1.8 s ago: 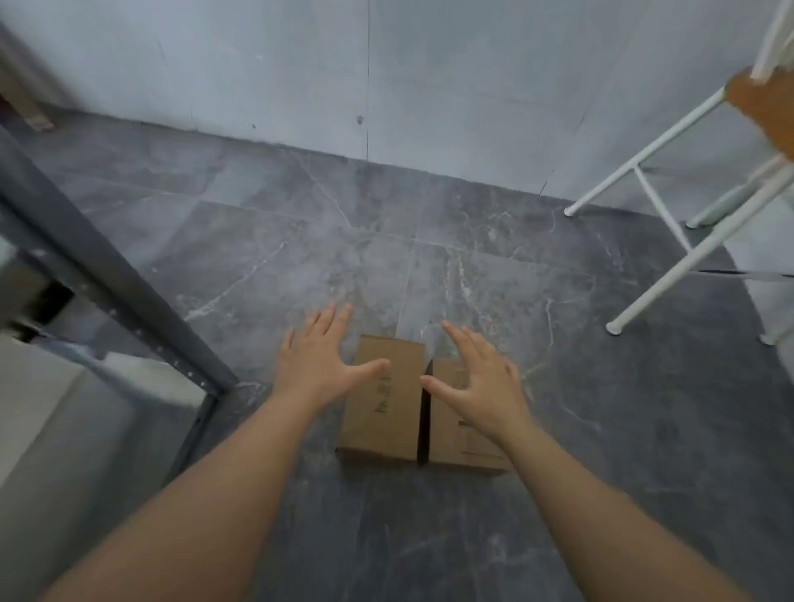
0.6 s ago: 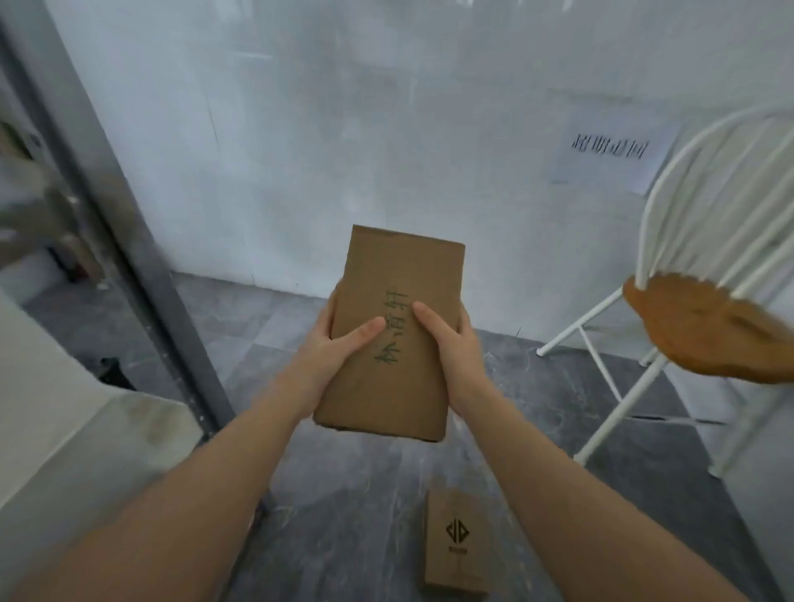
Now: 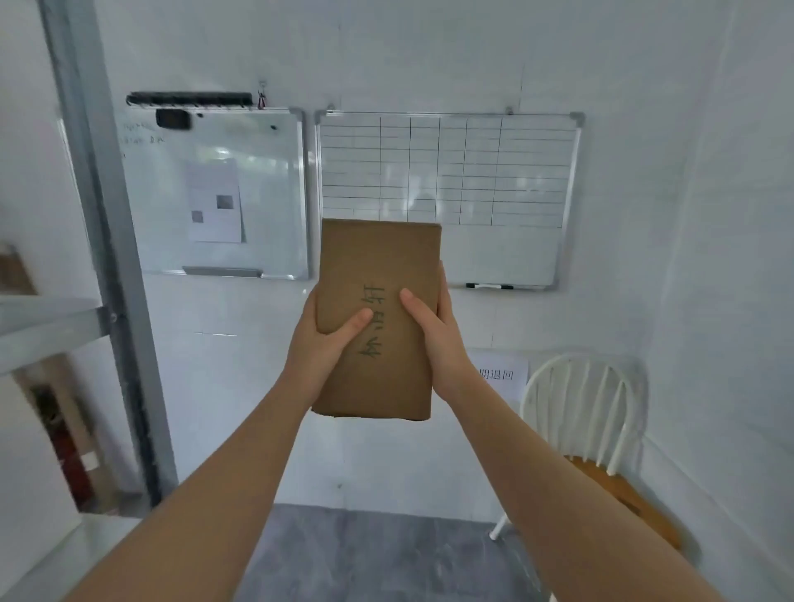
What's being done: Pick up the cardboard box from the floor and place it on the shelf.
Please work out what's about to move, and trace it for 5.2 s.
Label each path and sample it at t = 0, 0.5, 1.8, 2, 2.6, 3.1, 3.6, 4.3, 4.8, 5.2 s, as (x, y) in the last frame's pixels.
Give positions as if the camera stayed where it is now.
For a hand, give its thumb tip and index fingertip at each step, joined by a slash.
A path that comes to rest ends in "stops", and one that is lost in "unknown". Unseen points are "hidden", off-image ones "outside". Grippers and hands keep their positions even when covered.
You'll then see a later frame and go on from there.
cardboard box with green handwriting: (377, 319) (436, 286) (443, 251) (448, 248) (470, 261) (456, 255) (334, 258) hidden hidden hidden
left hand: (370, 306)/(339, 277) (485, 290)/(364, 221) (409, 246)/(394, 227) (448, 233)/(369, 214) (444, 244)/(394, 223) (411, 236)/(405, 226) (265, 237)/(265, 222) unknown
right hand: (398, 294)/(428, 260) (482, 237)/(466, 234) (464, 271)/(500, 207) (455, 278)/(511, 206) (517, 258)/(530, 215) (496, 257)/(477, 240) (396, 250)/(362, 230) unknown

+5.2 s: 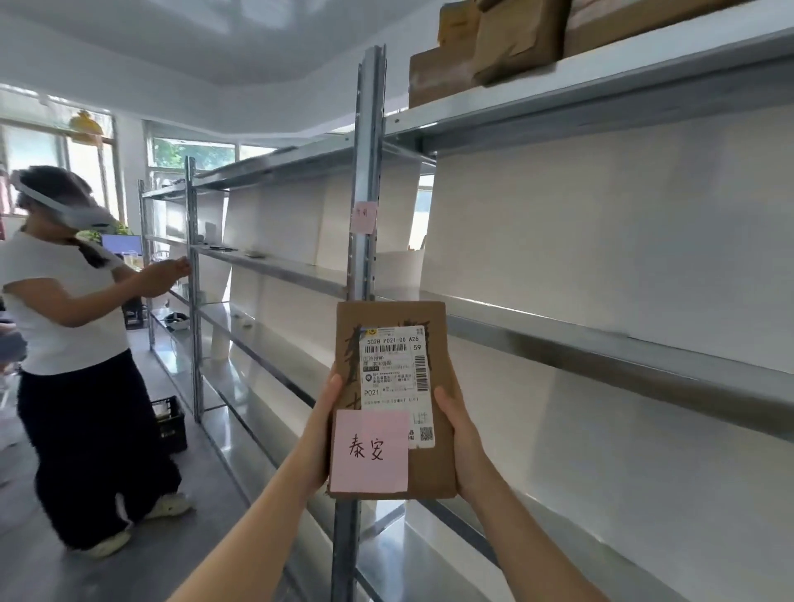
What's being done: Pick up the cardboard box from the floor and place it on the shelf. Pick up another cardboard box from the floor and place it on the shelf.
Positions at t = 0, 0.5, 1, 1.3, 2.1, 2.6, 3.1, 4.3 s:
cardboard box with green handwriting: (392, 400) (397, 413) (411, 427) (403, 426) (421, 424) (421, 422) (421, 422) hidden
left hand: (356, 378)/(387, 383) (372, 396)/(395, 410) (400, 398)/(409, 412) (394, 399)/(400, 410) (425, 409)/(397, 399) (424, 421)/(414, 390) (454, 391)/(461, 354) unknown
right hand: (427, 396)/(424, 368) (415, 399)/(413, 396) (436, 421)/(425, 423) (427, 414)/(413, 418) (438, 435)/(474, 427) (440, 423)/(472, 413) (489, 403)/(528, 379) unknown

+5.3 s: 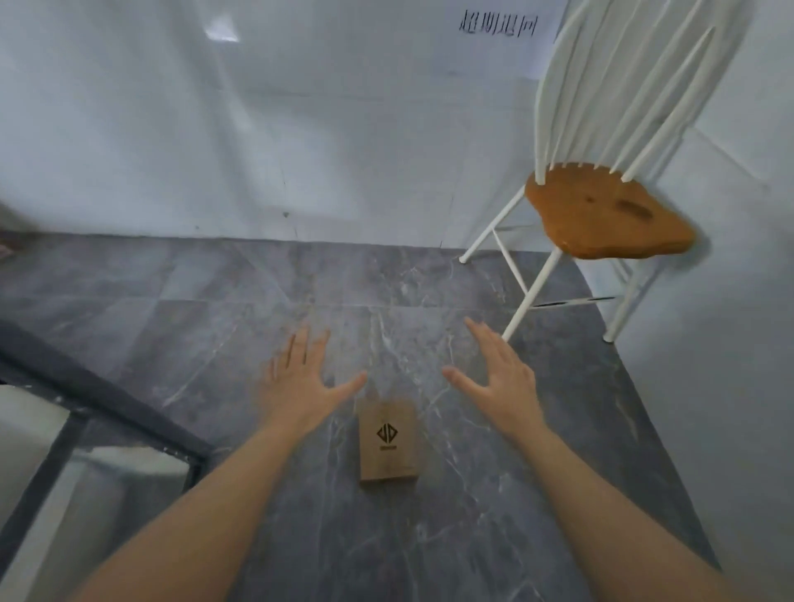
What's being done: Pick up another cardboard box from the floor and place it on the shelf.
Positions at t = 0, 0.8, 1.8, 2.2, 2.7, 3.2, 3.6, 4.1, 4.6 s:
left hand: (364, 371)/(324, 322) (382, 426)/(367, 414) unknown
right hand: (444, 366)/(464, 317) (393, 427)/(408, 418) unknown

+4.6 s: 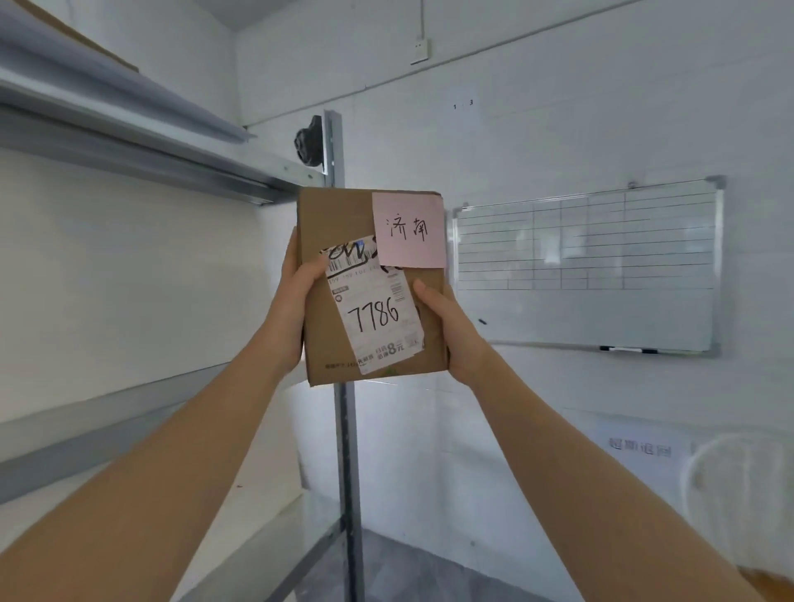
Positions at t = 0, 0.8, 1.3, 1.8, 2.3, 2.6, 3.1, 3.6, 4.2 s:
cardboard box with black diamond logo: (373, 285) outside hidden hidden hidden hidden hidden hidden hidden
right hand: (408, 286)/(405, 270) outside unknown

